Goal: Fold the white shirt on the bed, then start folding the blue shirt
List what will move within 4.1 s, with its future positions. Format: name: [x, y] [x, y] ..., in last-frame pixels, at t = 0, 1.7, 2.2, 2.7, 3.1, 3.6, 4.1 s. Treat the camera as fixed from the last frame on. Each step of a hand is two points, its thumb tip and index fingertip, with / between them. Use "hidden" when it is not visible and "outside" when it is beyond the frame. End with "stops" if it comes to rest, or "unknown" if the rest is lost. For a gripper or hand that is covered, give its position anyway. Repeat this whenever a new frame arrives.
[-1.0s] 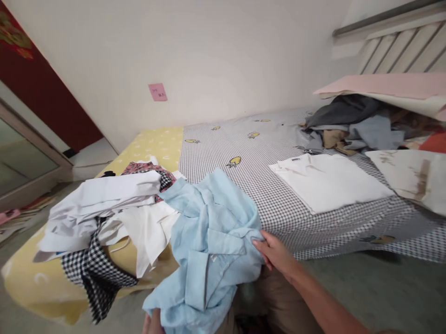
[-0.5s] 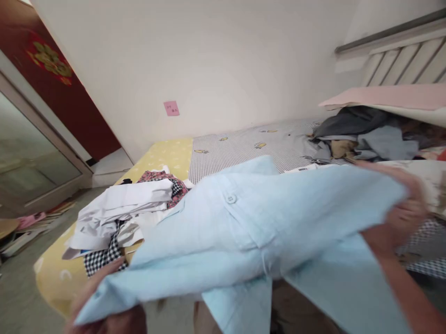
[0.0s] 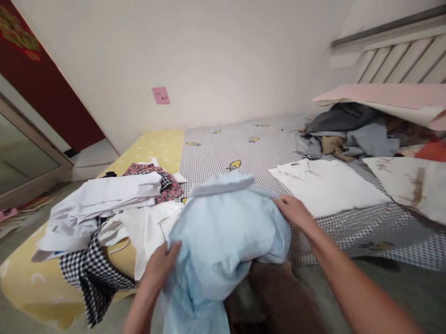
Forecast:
light blue shirt: [226, 237] [216, 237] [91, 142] [240, 202] [231, 200] [231, 213] [231, 219]
left hand: [174, 244]/[172, 253] [149, 228]/[151, 220] unknown

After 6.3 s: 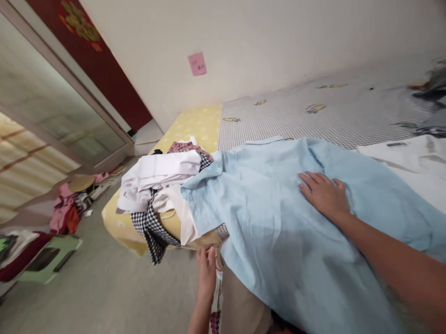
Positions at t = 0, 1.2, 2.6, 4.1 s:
light blue shirt: [293, 227] [277, 224] [260, 201] [272, 207]
right hand: [304, 183]/[300, 176] [304, 181]/[298, 173] [278, 192]/[274, 180] [308, 183]/[305, 173]

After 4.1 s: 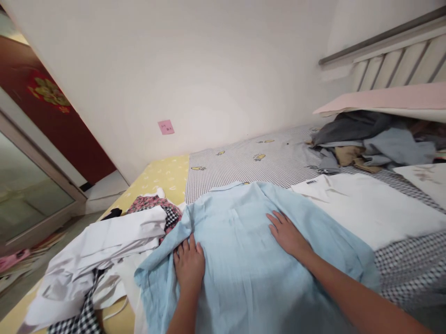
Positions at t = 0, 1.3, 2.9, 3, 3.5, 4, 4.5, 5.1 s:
light blue shirt: [247, 260] [243, 262] [249, 262] [248, 260] [243, 253] [246, 256] [252, 271] [246, 272]
left hand: [196, 245]/[191, 234] [197, 251]/[191, 239] [197, 253]/[191, 241] [197, 253]/[191, 241] [196, 254]/[191, 241] [196, 255]/[191, 243] [198, 256]/[192, 243] [129, 263]/[114, 256]
right hand: [271, 225]/[267, 215] [283, 251]/[272, 239] [375, 262]/[366, 260] [317, 233]/[308, 230] [252, 293]/[234, 277] [245, 236]/[236, 228] [240, 244]/[236, 233] [239, 242]/[235, 231]

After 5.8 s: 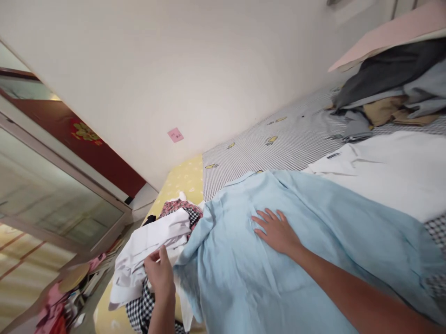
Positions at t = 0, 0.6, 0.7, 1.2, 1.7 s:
light blue shirt: [275, 255] [281, 257] [281, 257] [288, 256] [285, 257]
left hand: [162, 246]/[162, 249] [192, 252]/[192, 259] [210, 254]/[210, 262] [230, 268]/[231, 258] [201, 246]/[193, 244]

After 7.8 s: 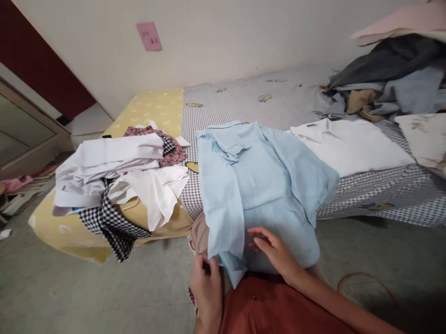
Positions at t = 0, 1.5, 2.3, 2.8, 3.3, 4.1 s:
light blue shirt: [258, 195] [251, 190] [252, 168] [243, 162] [242, 162] [251, 174]
right hand: [252, 239]/[247, 232] [245, 166]/[239, 164] [242, 173]/[236, 168] [206, 131]/[202, 129] [197, 131]/[197, 128] [246, 169]/[241, 160]

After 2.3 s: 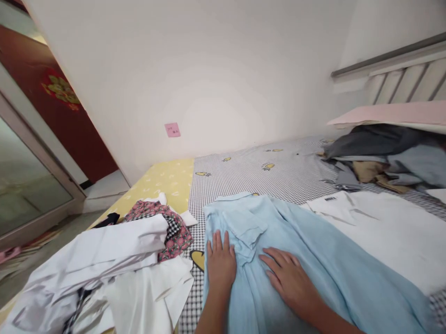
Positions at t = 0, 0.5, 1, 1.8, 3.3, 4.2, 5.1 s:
light blue shirt: [282, 264] [269, 255] [266, 251] [283, 274] [281, 278] [290, 276] [286, 283]
left hand: [229, 247]/[228, 233] [234, 247]/[228, 233] [235, 248]/[228, 234] [228, 246]/[226, 231] [223, 266]/[221, 247] [224, 264]/[221, 246] [225, 265]/[223, 253]
right hand: [269, 273]/[260, 261] [219, 210]/[215, 207] [209, 206]/[209, 201] [274, 265]/[264, 248] [249, 217]/[249, 212] [330, 212]/[335, 213] [232, 214]/[231, 211]

